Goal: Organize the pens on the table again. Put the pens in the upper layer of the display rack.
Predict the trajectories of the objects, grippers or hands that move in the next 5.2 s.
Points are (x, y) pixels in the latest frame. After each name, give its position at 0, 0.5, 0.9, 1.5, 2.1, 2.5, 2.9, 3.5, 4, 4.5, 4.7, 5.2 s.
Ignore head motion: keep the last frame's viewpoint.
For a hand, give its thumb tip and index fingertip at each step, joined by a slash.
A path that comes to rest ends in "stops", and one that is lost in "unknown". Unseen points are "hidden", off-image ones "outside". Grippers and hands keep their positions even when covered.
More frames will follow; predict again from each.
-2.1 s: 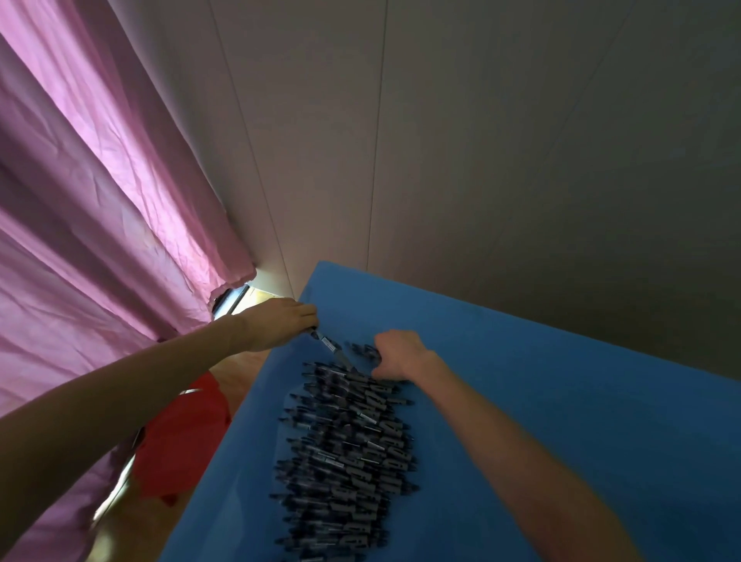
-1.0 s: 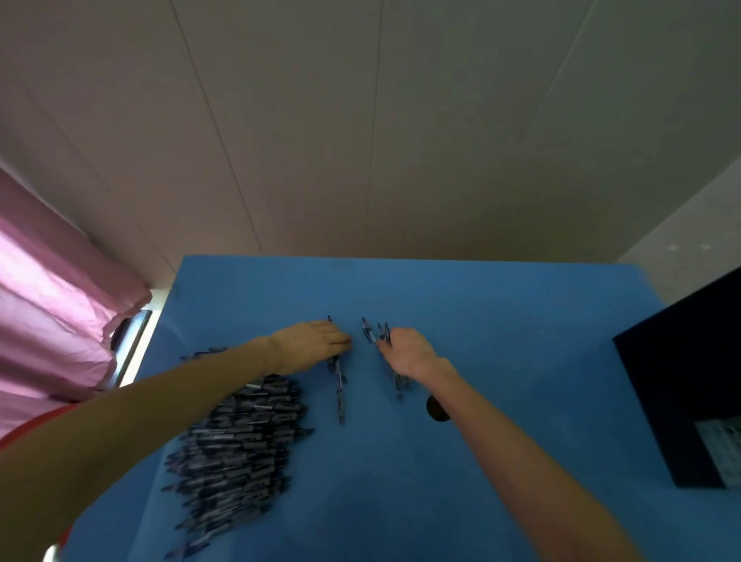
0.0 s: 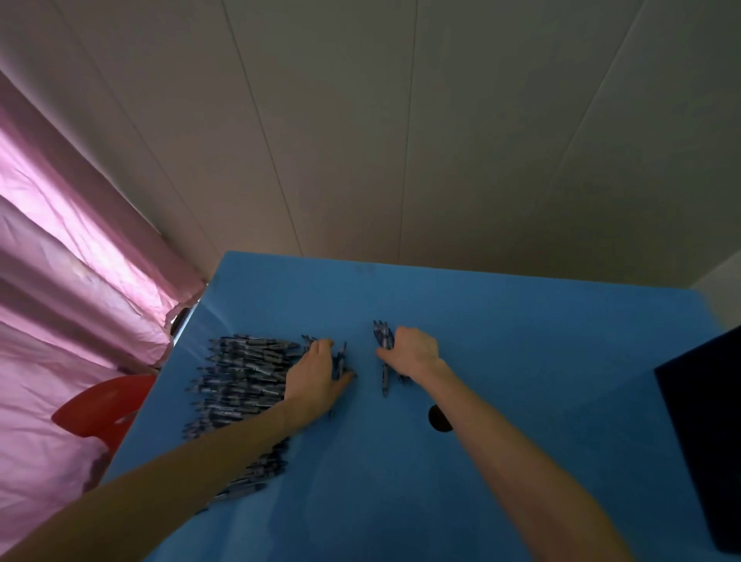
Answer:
bunch of black pens: (337, 364) (335, 361) (340, 356) (358, 334) (361, 331) (373, 325) (532, 316) outside outside outside outside outside
bunch of black pens: (386, 350) (387, 350) (387, 350) (388, 349) (393, 341) (447, 347) (691, 413) outside outside outside outside outside
left hand: (351, 369)/(331, 349) (329, 369)/(330, 351) (346, 347)/(332, 336) (373, 343)/(343, 318) (357, 345)/(352, 333) (384, 315)/(384, 326) (549, 302)/(554, 307) outside outside outside outside outside
right hand: (384, 350)/(399, 354) (388, 348)/(399, 352) (387, 346)/(400, 352) (384, 346)/(397, 350) (403, 357)/(405, 361) (444, 336)/(445, 362) (699, 387)/(662, 399) outside outside outside outside outside

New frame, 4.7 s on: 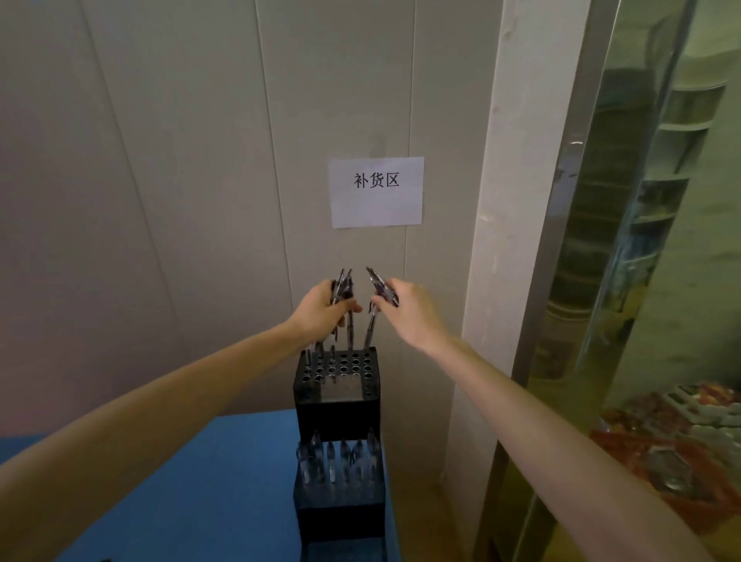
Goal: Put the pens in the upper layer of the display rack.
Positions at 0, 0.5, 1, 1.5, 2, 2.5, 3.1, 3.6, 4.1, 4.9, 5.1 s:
bunch of black pens: (343, 299) (344, 302) (338, 309) (333, 327) (310, 305) (293, 293) (311, 298) (317, 307) (329, 321) (329, 333) (337, 333)
bunch of black pens: (383, 293) (375, 296) (370, 315) (369, 316) (367, 312) (391, 291) (401, 309) (394, 312) (389, 317) (373, 341) (375, 337)
left hand: (356, 300)/(350, 295) (354, 304)/(351, 301) (350, 314)/(340, 309) (344, 338)/(335, 332) (318, 300)/(321, 315) (300, 272)/(305, 282) (321, 291)/(320, 291) (339, 315)/(331, 314) (348, 333)/(343, 330) (344, 349)/(332, 348) (354, 352)/(341, 349)
right hand: (373, 298)/(378, 300) (366, 303)/(377, 310) (361, 323)/(370, 328) (358, 323)/(369, 328) (359, 322)/(371, 324) (380, 274)/(378, 298) (391, 289)/(385, 301) (389, 297)/(384, 303) (377, 314)/(376, 323) (363, 347)/(369, 351) (366, 350)/(374, 358)

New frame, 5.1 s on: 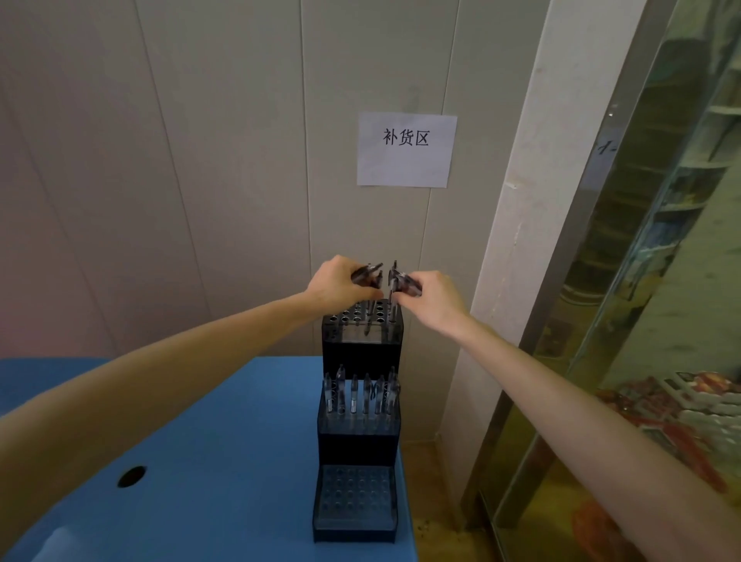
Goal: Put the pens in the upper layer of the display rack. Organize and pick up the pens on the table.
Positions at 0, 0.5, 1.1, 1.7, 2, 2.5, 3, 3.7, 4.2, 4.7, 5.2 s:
bunch of black pens: (367, 277) (360, 278) (354, 258) (363, 259) (361, 260) (358, 280) (353, 289) hidden hidden hidden hidden
bunch of black pens: (403, 284) (407, 276) (392, 256) (396, 263) (390, 270) (386, 287) (380, 288) hidden hidden hidden hidden
left hand: (382, 296)/(369, 293) (382, 294)/(365, 291) (359, 245)/(358, 245) (366, 257)/(364, 241) (364, 257)/(362, 244) (364, 280)/(359, 270) (362, 294)/(357, 287) (210, 326)/(201, 293) outside outside outside
right hand: (393, 295)/(401, 303) (394, 278)/(404, 263) (386, 239)/(383, 255) (389, 251)/(393, 253) (380, 263)/(387, 266) (377, 271)/(390, 296) (375, 272)/(389, 292) (295, 279)/(321, 252) outside/(31, 353) outside outside

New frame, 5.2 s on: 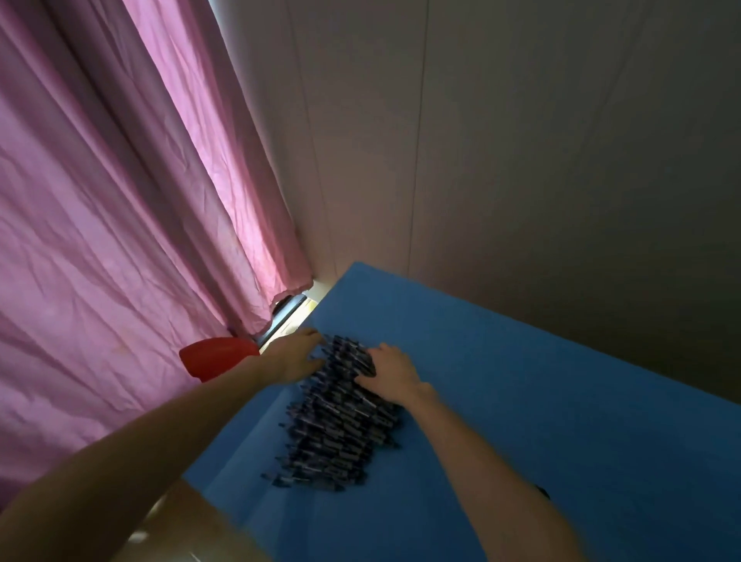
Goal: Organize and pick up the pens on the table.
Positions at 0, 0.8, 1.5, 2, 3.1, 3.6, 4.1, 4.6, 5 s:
bunch of black pens: hidden hidden hidden (372, 362) (418, 379) (434, 393) (434, 398) (429, 407) (427, 408)
left hand: (323, 360)/(324, 341) (321, 337)/(326, 329) (326, 334)/(330, 331) (327, 336)/(332, 333) (345, 407)/(365, 385) (343, 398)/(346, 389) (322, 387)/(324, 380) (326, 391)/(330, 378) (330, 385)/(335, 376)
right hand: (353, 377)/(366, 364) (358, 364)/(370, 359) (360, 361)/(372, 357) (363, 359)/(374, 364) (416, 385)/(416, 388) (434, 402)/(436, 413) (432, 406)/(433, 417) (428, 415)/(432, 412) (426, 413)/(434, 418)

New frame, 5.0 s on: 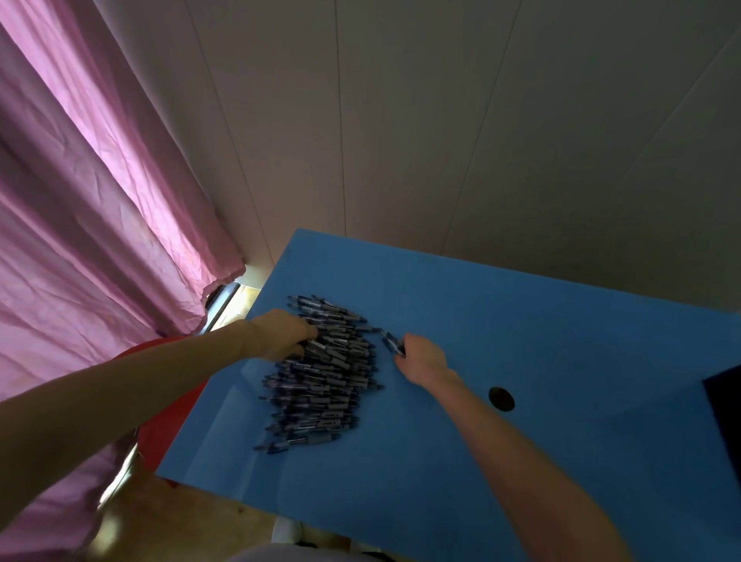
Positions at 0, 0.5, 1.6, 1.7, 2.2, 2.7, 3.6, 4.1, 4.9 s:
bunch of black pens: (398, 348) (432, 347) (457, 369) (457, 369) (455, 367) (454, 360) (492, 386) (490, 390) (515, 396)
bunch of black pens: (323, 346) (354, 341) (414, 354) (413, 353) (415, 352) (426, 351) (424, 358) (415, 353) (438, 311)
left hand: (302, 348)/(305, 340) (342, 325)/(343, 328) (405, 337)/(409, 313) (407, 335)/(404, 313) (425, 337)/(402, 306) (435, 356)/(413, 334) (432, 349)/(422, 353) (419, 349)/(413, 350) (448, 306)/(432, 306)
right hand: (399, 353)/(406, 355) (431, 350)/(440, 362) (444, 357)/(462, 354) (447, 359)/(463, 356) (443, 360)/(468, 365) (455, 358)/(463, 364) (490, 380)/(492, 396) (488, 385)/(492, 403) (518, 381)/(501, 394)

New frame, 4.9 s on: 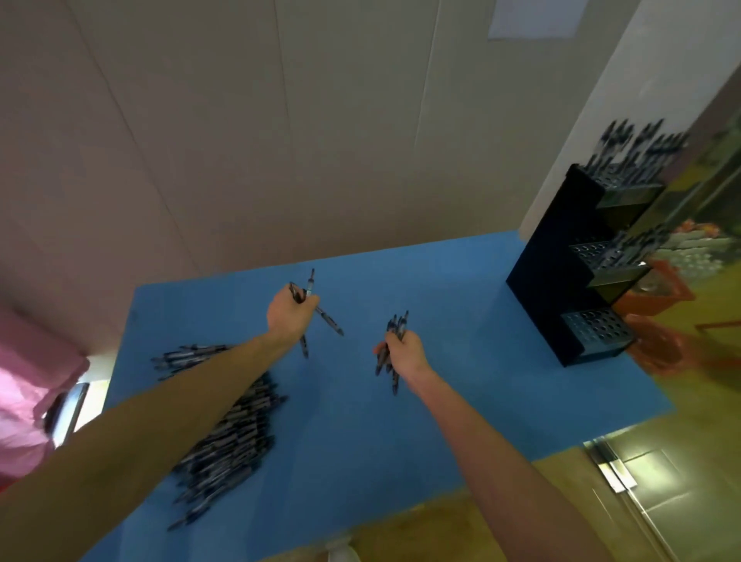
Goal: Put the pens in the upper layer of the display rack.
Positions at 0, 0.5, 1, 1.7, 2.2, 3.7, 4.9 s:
bunch of black pens: (391, 346) (521, 315) outside outside outside (687, 106) (696, 104)
bunch of black pens: (307, 306) (407, 242) (651, 197) (684, 102) (688, 77) (640, 142) (648, 128)
left hand: (314, 299)/(299, 304) (413, 233)/(404, 242) (656, 194)/(655, 198) (684, 108)/(681, 109) (675, 88)/(691, 85) (637, 151)/(643, 149) (658, 130)/(646, 132)
right hand: (390, 334)/(381, 350) (519, 301)/(509, 318) outside/(740, 272) outside outside (676, 115)/(673, 128) (687, 89)/(679, 107)

